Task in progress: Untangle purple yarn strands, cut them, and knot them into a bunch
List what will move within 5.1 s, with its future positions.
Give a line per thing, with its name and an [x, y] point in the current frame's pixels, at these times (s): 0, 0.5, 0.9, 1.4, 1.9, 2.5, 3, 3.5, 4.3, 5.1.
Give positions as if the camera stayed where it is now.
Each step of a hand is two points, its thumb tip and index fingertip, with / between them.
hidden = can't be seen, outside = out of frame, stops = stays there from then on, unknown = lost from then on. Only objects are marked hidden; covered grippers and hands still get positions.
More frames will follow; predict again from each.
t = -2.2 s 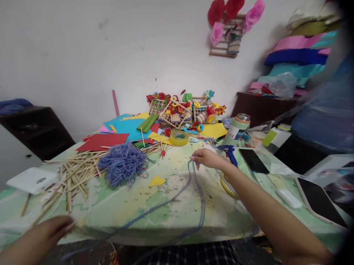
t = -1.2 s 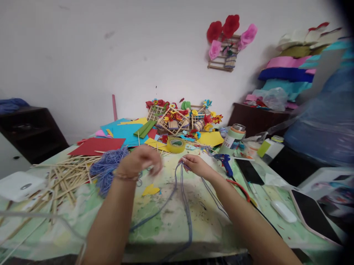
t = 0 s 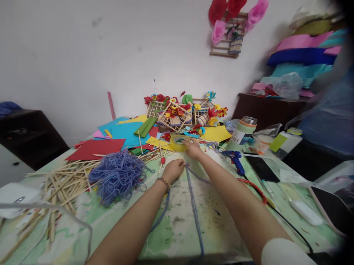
long purple yarn strands: [190, 189] [184, 187] [185, 189] [186, 194] [185, 193] [185, 195] [188, 196] [190, 197] [190, 197] [194, 194]
roll of yellowish clear tape: [179, 142] [182, 141] [183, 150] [185, 152] [188, 152] stops
left hand: [186, 165]/[183, 166] [179, 159]/[179, 161] [179, 160]/[180, 160] [179, 163]/[177, 163] [178, 162]/[177, 161] [182, 169]/[180, 170] [183, 168]/[182, 171] [189, 168]/[189, 174] unknown
right hand: [185, 151]/[182, 142] [185, 148]/[183, 144] [187, 158]/[184, 154] [187, 160]/[183, 156] [189, 170]/[188, 163] [183, 174]/[185, 175] [183, 172]/[186, 176] [186, 165]/[185, 171] [183, 168]/[186, 174] [190, 169]/[189, 174]

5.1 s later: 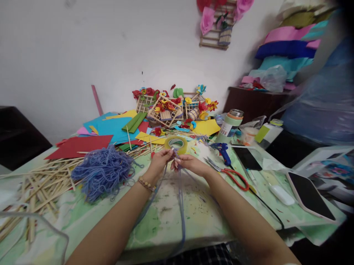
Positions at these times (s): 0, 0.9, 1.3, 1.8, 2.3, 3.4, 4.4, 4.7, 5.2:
long purple yarn strands: [180, 184] [189, 135] [186, 145] [196, 144] [193, 151] [194, 151] [197, 153] [196, 154] [195, 155]
left hand: [176, 149]/[177, 154] [187, 109]/[192, 109] [184, 124]/[187, 125] [190, 121]/[187, 123] [187, 118]/[184, 120] [190, 124]/[189, 126] [184, 119]/[181, 120] [187, 120]/[183, 122] [190, 127]/[189, 129]
right hand: [176, 160]/[176, 166] [189, 114]/[181, 118] [188, 127]/[184, 130] [198, 124]/[198, 124] [200, 120]/[194, 133] [192, 116]/[190, 110] [189, 129]/[189, 134] [187, 131]/[187, 137] [194, 122]/[194, 129]

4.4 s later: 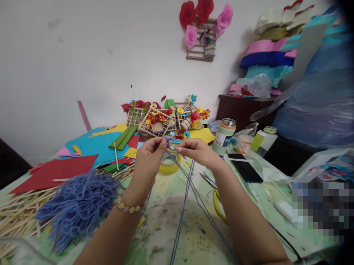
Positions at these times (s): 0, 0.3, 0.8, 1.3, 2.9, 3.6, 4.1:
long purple yarn strands: [188, 178] [188, 179] [186, 180] [184, 188] [166, 235] [173, 227] [175, 236]
roll of yellowish clear tape: [169, 163] [169, 163] [169, 163] [169, 163] [165, 164] [162, 166] [163, 170]
left hand: [169, 139]/[167, 140] [173, 140]/[170, 142] [179, 146]/[178, 148] [186, 170]/[183, 177] outside [178, 216]/[172, 196] [178, 218]/[171, 199]
right hand: [176, 150]/[179, 154] [175, 152]/[177, 156] [182, 141]/[184, 148] [178, 146]/[181, 152] [173, 161]/[171, 161] [167, 173]/[165, 168] [171, 179]/[164, 173]

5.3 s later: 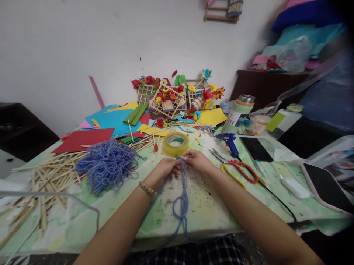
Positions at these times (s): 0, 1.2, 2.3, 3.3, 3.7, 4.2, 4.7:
left hand: [180, 163]/[182, 166] [184, 162]/[183, 167] [176, 162]/[180, 166] [183, 155]/[180, 160] [183, 161]/[179, 167] [178, 165]/[181, 167] [175, 161]/[183, 158]

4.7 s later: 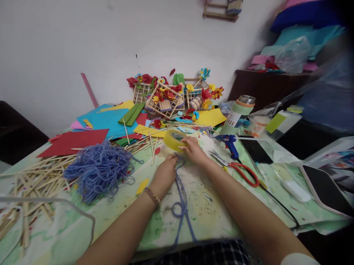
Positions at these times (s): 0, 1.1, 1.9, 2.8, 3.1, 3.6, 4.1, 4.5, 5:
long purple yarn strands: [181, 192] [181, 193] [183, 194] [182, 193] [179, 191] [178, 191] [176, 193] stops
left hand: [173, 164]/[182, 161] [176, 162]/[178, 164] [180, 168]/[176, 176] [184, 176]/[178, 178] [177, 167]/[173, 174] [167, 163]/[168, 166] [175, 160]/[179, 167] [163, 164]/[166, 171] [161, 167]/[162, 159]
right hand: [181, 146]/[179, 141] [176, 152]/[174, 148] [185, 152]/[183, 149] [179, 163]/[178, 158] [180, 161]/[182, 156] [182, 155]/[179, 159] [172, 162]/[176, 169] [175, 165]/[178, 167] [178, 167]/[178, 169]

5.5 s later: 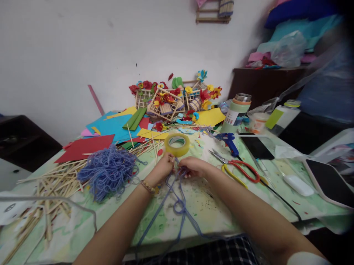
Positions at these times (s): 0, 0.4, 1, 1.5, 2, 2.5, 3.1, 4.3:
long purple yarn strands: [178, 191] [178, 190] [176, 189] [176, 189] [175, 189] [176, 184] [176, 183] [187, 193]
left hand: [174, 161]/[175, 158] [173, 166]/[173, 166] [181, 160]/[176, 174] [180, 161]/[178, 172] [178, 160]/[177, 164] [169, 154]/[168, 154] [166, 155]/[163, 155] [133, 135]/[132, 130]
right hand: [178, 167]/[178, 168] [180, 164]/[178, 167] [178, 164]/[173, 169] [176, 164]/[173, 173] [174, 168]/[173, 170] [178, 156]/[178, 158] [175, 157]/[180, 164] unknown

